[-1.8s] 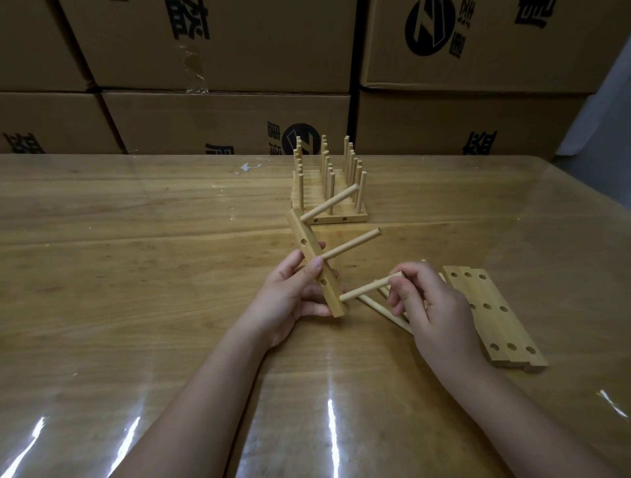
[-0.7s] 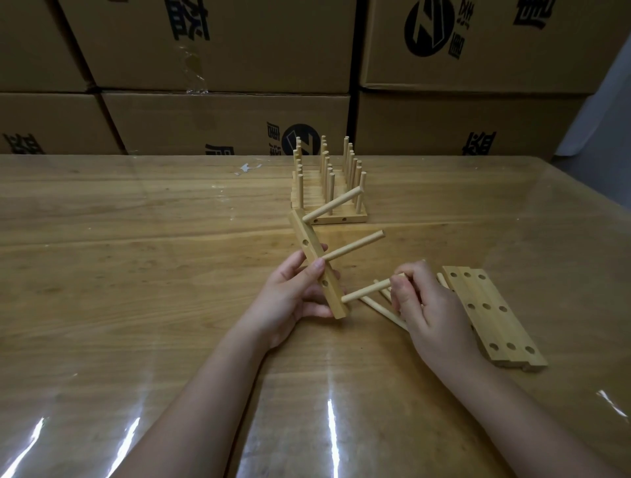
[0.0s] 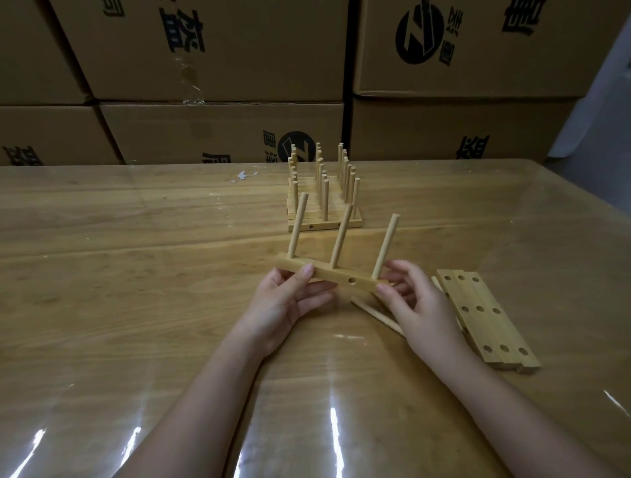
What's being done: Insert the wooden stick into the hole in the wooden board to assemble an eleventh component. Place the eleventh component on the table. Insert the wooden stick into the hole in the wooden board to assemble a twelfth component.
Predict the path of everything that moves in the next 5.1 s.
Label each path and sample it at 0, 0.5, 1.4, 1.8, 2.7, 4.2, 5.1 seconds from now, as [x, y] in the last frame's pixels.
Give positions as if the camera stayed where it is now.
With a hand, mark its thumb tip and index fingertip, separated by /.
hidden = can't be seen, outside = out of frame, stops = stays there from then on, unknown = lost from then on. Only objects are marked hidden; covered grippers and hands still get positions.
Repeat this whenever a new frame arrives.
wooden board with pegs: [332, 275] [349, 281] [341, 268] [326, 235] [330, 230] stops
wooden stick: [385, 246] [394, 248] [376, 233] [355, 209] [358, 204] stops
wooden board with holes: [500, 318] [500, 318] [500, 318] [500, 318] [500, 318] hidden [429, 295]
left hand: [311, 269]/[318, 263] [308, 283]/[304, 262] [301, 270]/[298, 256] [293, 240]/[285, 230] [311, 229]/[284, 227] [326, 292]/[334, 287] [353, 290]/[360, 298]
right hand: [377, 285]/[381, 260] [392, 280]/[391, 260] [387, 283]/[386, 269] [386, 283]/[383, 274] [385, 285]/[381, 280] [461, 282]/[471, 270] [424, 261]/[429, 229]

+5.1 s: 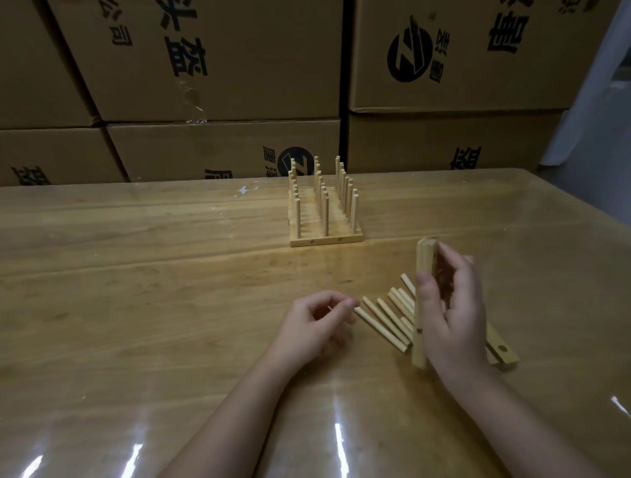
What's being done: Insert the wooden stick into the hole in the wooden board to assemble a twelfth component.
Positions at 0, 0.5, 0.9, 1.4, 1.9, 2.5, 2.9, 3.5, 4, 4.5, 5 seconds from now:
wooden board with holes: [424, 303] [353, 321] [290, 276] [286, 277] [327, 286] [331, 291] [334, 289] stops
wooden stick: [381, 329] [379, 326] [379, 324] [370, 316] [385, 276] [387, 274] [390, 275] [394, 277] [395, 282] stops
left hand: [353, 300]/[360, 307] [360, 317]/[368, 309] [287, 264]/[310, 264] [284, 266]/[306, 264] [321, 276]/[340, 278] [330, 282]/[348, 273] [332, 282]/[347, 268] [333, 286]/[346, 269] [339, 289]/[349, 268] stops
right hand: [418, 270]/[422, 240] [373, 296]/[386, 258] [356, 322]/[353, 294] [361, 313]/[360, 279] [390, 284]/[392, 276] [394, 284]/[388, 274] [394, 285]/[388, 268] [398, 286]/[393, 271] [398, 287]/[393, 272] [398, 288]/[391, 275] [399, 287]/[384, 289]

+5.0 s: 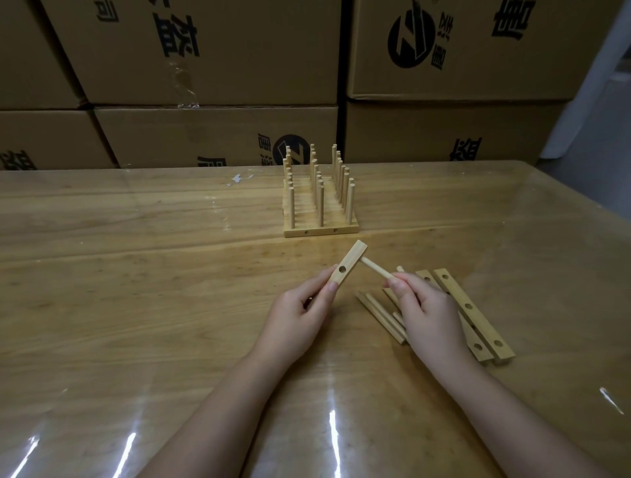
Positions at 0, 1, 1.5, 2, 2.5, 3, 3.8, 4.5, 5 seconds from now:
wooden board with holes: [328, 286] [322, 280] [322, 283] [320, 277] [284, 261] [329, 288] [330, 296] [333, 300] [334, 301]
wooden stick: [390, 277] [379, 265] [381, 269] [375, 255] [281, 196] [339, 218] [365, 235] [369, 243] [374, 250]
wooden stick: [380, 317] [380, 317] [380, 317] [380, 317] [351, 327] [345, 301] [368, 288] [372, 294] [376, 298]
left hand: [334, 284]/[340, 262] [320, 273]/[332, 265] [323, 276]/[335, 267] [318, 270]/[329, 260] [273, 251]/[299, 246] [326, 281]/[341, 273] [336, 297]/[336, 288] [334, 301]/[329, 293] [339, 302]/[332, 292]
right hand: [394, 280]/[379, 281] [398, 272]/[396, 290] [398, 276]/[400, 295] [415, 264]/[399, 276] [351, 321]/[346, 292] [357, 306]/[349, 297] [377, 290]/[364, 282] [374, 299]/[365, 290] [371, 302]/[361, 289]

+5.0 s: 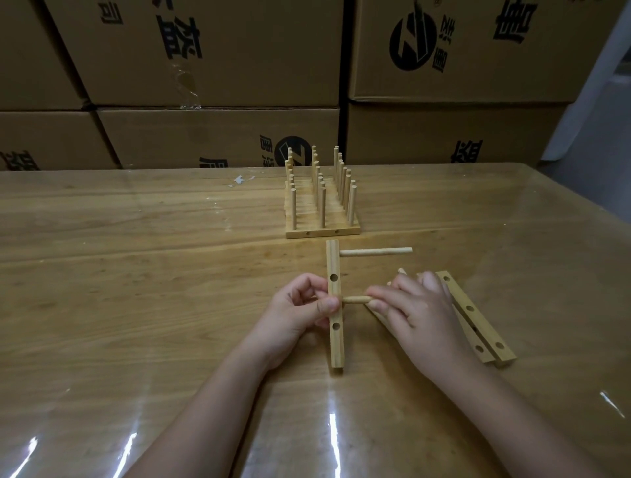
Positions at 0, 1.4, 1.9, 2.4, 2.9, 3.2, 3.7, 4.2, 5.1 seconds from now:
wooden board with holes: [335, 303] [329, 294] [329, 292] [294, 270] [287, 274] [297, 284] [302, 286] [307, 290] [310, 291]
wooden stick: [376, 251] [387, 264] [386, 263] [290, 207] [308, 211] [330, 224] [342, 234] [352, 246] [357, 252]
wooden stick: [378, 300] [370, 307] [369, 305] [307, 232] [305, 247] [325, 264] [343, 274] [349, 287] [351, 296]
wooden stick: hidden hidden hidden [384, 321] [368, 313] [348, 320] [339, 335] [342, 336] [342, 346]
left hand: [340, 303]/[333, 293] [339, 293]/[345, 285] [337, 286]/[344, 282] [288, 259]/[304, 257] [285, 256]/[307, 260] [294, 261]/[310, 281] [299, 264]/[310, 278] [306, 269]/[312, 281] [309, 271]/[311, 288]
right hand: [372, 303]/[363, 290] [362, 306]/[352, 312] [359, 299]/[349, 307] [364, 309]/[368, 283] [352, 311]/[353, 306] [339, 322]/[327, 318] [329, 339]/[316, 329] [330, 338]/[316, 324] [328, 345]/[316, 339]

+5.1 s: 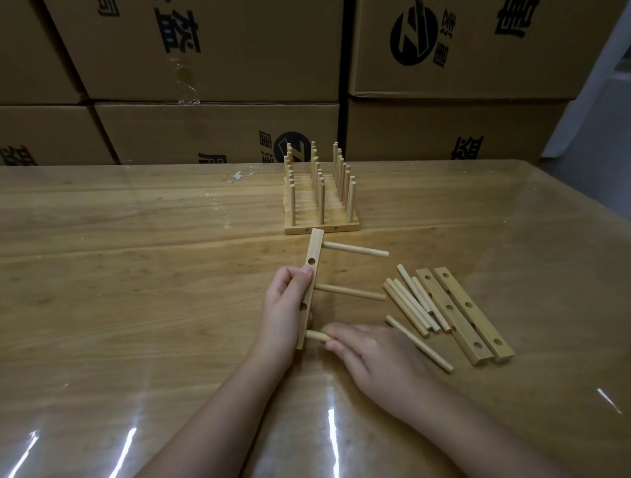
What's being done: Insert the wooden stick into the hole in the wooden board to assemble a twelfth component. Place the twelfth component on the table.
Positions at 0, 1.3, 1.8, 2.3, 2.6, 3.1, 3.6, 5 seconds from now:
wooden board with holes: [309, 287] [315, 286] [303, 278] [317, 271] [327, 276] [325, 282] [349, 268] [325, 237]
wooden stick: [356, 248] [365, 249] [341, 231] [270, 228] [282, 230] [280, 239] [305, 230] [293, 216]
wooden stick: [350, 292] [356, 293] [344, 271] [316, 229] [329, 233] [323, 240] [348, 230] [323, 214]
wooden stick: [340, 342] [343, 342] [347, 317] [359, 229] [376, 235] [368, 240] [392, 229] [355, 210]
left hand: [307, 268]/[310, 284] [318, 265]/[321, 282] [299, 260]/[307, 275] [322, 269]/[320, 266] [325, 268]/[315, 263] [280, 250]/[293, 261] [305, 271]/[302, 256] [296, 239]/[288, 232]
right hand: [326, 341]/[315, 335] [327, 338]/[329, 345] [349, 299]/[348, 278] [360, 290]/[371, 260] [378, 277]/[374, 269] [374, 282]/[369, 277] [400, 265]/[396, 258] [396, 267]/[387, 264]

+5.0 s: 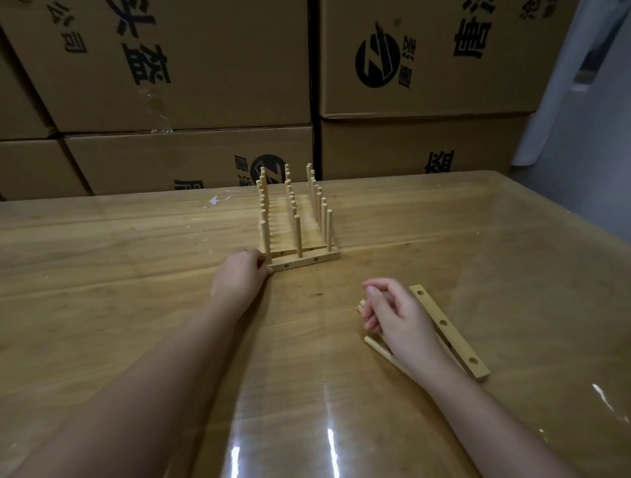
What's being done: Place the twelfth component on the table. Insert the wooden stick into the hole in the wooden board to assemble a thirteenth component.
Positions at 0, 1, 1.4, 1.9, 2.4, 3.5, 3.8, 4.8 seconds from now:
wooden board with holes: [449, 330] [449, 330] [449, 330] [447, 328] [450, 281] [250, 300] [261, 305] [266, 301]
wooden stick: hidden hidden [381, 330] [381, 330] [381, 330] [374, 333] [373, 336] [335, 300]
left hand: [271, 265]/[263, 257] [282, 257]/[255, 256] [295, 301]/[284, 266] [295, 322]/[290, 289] [295, 319]/[299, 306] [242, 281]/[282, 290] [255, 284]/[291, 298] [262, 287]/[283, 277]
right hand: [368, 289]/[359, 286] [366, 290]/[356, 288] [403, 279]/[386, 267] [421, 303]/[413, 285] [462, 246]/[474, 226] [346, 336]/[337, 317] [362, 302]/[351, 296] [334, 322]/[329, 316]

